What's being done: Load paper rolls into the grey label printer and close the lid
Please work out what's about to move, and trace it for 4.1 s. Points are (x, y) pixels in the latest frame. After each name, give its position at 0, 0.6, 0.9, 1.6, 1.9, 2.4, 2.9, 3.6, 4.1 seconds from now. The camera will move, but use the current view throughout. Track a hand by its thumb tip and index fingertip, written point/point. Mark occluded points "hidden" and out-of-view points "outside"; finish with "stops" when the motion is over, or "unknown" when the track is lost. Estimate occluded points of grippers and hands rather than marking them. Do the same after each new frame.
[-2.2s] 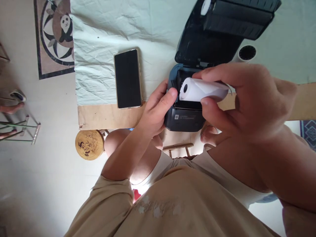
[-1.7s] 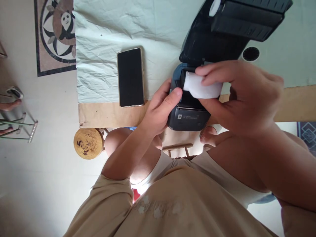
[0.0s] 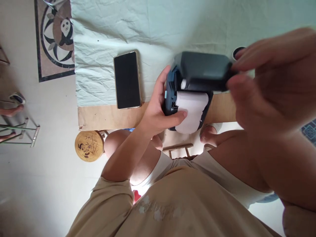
white paper roll with narrow core: (192, 104) (188, 115) (188, 121) (186, 120) (188, 119) (185, 118) (191, 94) (218, 105) (309, 49)
left hand: (183, 121)/(170, 67) (186, 115)/(171, 68) (178, 103)/(174, 72) (175, 99)/(178, 79) (161, 81)/(175, 78) (162, 78)/(175, 80) (174, 90)/(181, 72) (177, 92)/(187, 76) (173, 85)/(185, 78)
right hand: (229, 82)/(222, 67) (200, 104)/(201, 89) (199, 106)/(200, 65) (193, 108)/(197, 65) (210, 94)/(205, 65) (197, 111)/(202, 71) (234, 64)/(236, 69) (219, 119)/(225, 86) (275, 61)/(289, 38)

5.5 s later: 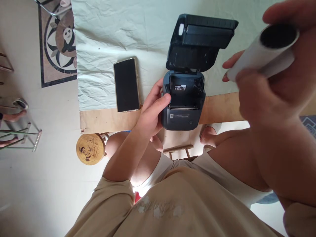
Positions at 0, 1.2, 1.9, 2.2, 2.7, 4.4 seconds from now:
white paper roll with wide black core: (261, 54) (183, 104) (184, 102) (185, 119) (183, 122) (183, 98)
left hand: (167, 90)/(176, 80) (182, 113)/(163, 71) (179, 112)/(170, 73) (180, 115)/(169, 74) (175, 113)/(169, 76) (169, 96)/(172, 73)
right hand: (238, 75)/(258, 10) (188, 112)/(191, 106) (225, 78)/(238, 27) (218, 73)/(214, 65) (188, 106)/(188, 77) (226, 63)/(217, 70)

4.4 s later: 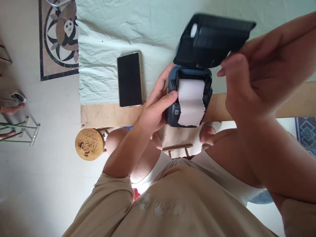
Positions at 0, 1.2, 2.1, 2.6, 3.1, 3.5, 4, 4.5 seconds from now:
white paper roll with narrow core: hidden hidden (279, 54) (250, 69) (208, 90) (196, 88) (190, 94) (189, 95)
white paper roll with wide black core: (191, 92) (267, 54) (230, 65) stops
left hand: (176, 90)/(178, 68) (179, 93)/(183, 71) (176, 93)/(183, 72) (177, 94)/(185, 72) (175, 94)/(183, 72) (174, 94)/(179, 72) (176, 97)/(180, 72) (183, 108)/(180, 73)
right hand: (239, 57)/(226, 65) (241, 63)/(252, 53) (263, 66)/(277, 43) unknown

